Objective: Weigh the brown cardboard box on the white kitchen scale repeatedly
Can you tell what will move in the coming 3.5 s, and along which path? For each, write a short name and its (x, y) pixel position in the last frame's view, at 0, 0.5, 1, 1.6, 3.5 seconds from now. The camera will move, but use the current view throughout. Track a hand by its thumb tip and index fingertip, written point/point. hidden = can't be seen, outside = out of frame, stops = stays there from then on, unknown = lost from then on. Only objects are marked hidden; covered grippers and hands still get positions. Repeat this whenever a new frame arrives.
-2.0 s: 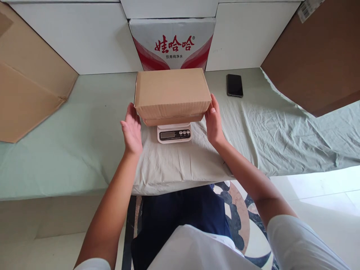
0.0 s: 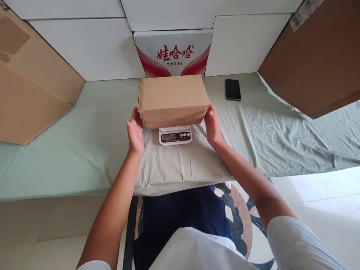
small brown cardboard box: (174, 100) (174, 100) (174, 100) (174, 100) (169, 68)
left hand: (123, 124)/(137, 107) (120, 125)/(138, 107) (122, 125)/(139, 106) (125, 123)/(139, 106) (131, 81)/(146, 76)
right hand: (210, 111)/(205, 98) (211, 112)/(205, 98) (209, 111)/(203, 100) (209, 112)/(201, 102) (194, 80)/(191, 69)

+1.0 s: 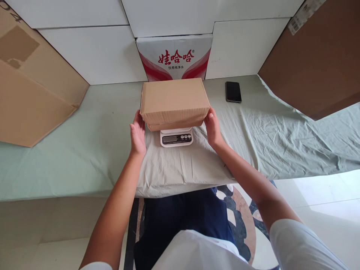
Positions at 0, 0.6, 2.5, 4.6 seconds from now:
small brown cardboard box: (174, 103) (174, 103) (171, 72) (173, 88)
left hand: (124, 127)/(141, 109) (128, 125)/(141, 110) (134, 85)/(148, 81) (140, 92)/(154, 90)
right hand: (210, 114)/(204, 103) (210, 114)/(202, 105) (195, 83)/(192, 73) unknown

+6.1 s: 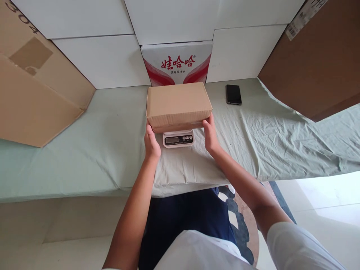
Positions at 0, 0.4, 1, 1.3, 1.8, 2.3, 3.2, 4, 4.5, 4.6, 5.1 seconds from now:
small brown cardboard box: (179, 107) (179, 108) (179, 107) (179, 107) (179, 107) (179, 107) (179, 107) (179, 107) (179, 108) (179, 108) (177, 97)
left hand: (146, 131)/(153, 116) (145, 130)/(153, 115) (142, 132)/(145, 114) (141, 131)/(143, 114) (141, 130)/(145, 114) (142, 130)/(147, 114) (142, 129)/(149, 114) (143, 129)/(152, 114) (142, 129)/(154, 115) (142, 129)/(155, 115) (131, 121)/(152, 104)
right hand: (204, 120)/(202, 106) (204, 120)/(202, 106) (211, 119)/(213, 104) (214, 117)/(215, 105) (212, 117)/(208, 105) (211, 117)/(204, 106) (212, 116)/(203, 107) (211, 116)/(202, 110) (208, 117)/(201, 110) (207, 117)/(201, 110) (205, 110)/(204, 95)

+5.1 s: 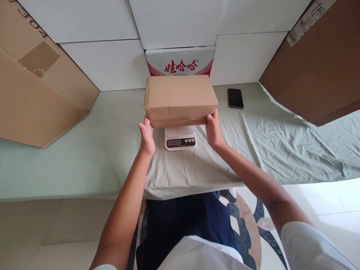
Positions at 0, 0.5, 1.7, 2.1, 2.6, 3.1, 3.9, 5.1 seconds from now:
small brown cardboard box: (181, 100) (176, 89) (177, 94) (177, 94) (178, 94) (176, 86) (179, 110) (179, 110)
left hand: (134, 124)/(155, 107) (143, 97)/(156, 91) (142, 101)/(153, 96) (141, 100)/(153, 98) (147, 100)/(159, 96) (134, 113)/(151, 97) (144, 134)/(155, 118) (142, 134)/(147, 116)
right hand: (208, 114)/(207, 99) (198, 92)/(195, 84) (199, 96)/(199, 92) (200, 96)/(199, 91) (196, 97)/(194, 91) (211, 101)/(207, 82) (208, 122)/(204, 107) (215, 119)/(212, 106)

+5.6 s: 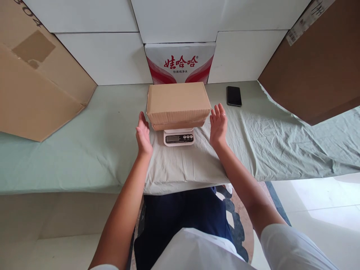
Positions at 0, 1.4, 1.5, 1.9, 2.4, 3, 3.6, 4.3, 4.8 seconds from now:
left hand: (135, 127)/(143, 110) (137, 127)/(145, 111) (137, 127)/(146, 111) (139, 126)/(146, 111) (139, 126)/(146, 111) (140, 126)/(149, 112) (143, 126)/(152, 113) stops
right hand: (222, 113)/(218, 103) (222, 111)/(214, 106) (222, 111)/(213, 106) (222, 111)/(212, 108) (221, 110)/(210, 108) (220, 110)/(209, 108) (216, 113)/(207, 107) (214, 114)/(204, 108) (211, 115)/(204, 107)

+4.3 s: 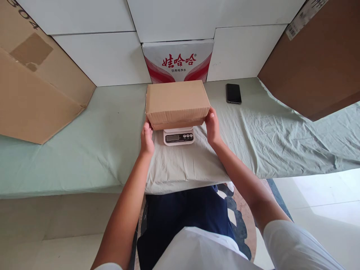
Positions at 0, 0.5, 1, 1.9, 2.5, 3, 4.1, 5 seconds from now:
small brown cardboard box: (178, 105) (178, 104) (178, 91) (175, 90) (175, 89) (175, 89) (177, 98) (179, 106)
right hand: (213, 112)/(203, 106) (211, 113)/(203, 105) (206, 105)/(205, 90) (199, 90)/(196, 89) (224, 81)/(218, 78) unknown

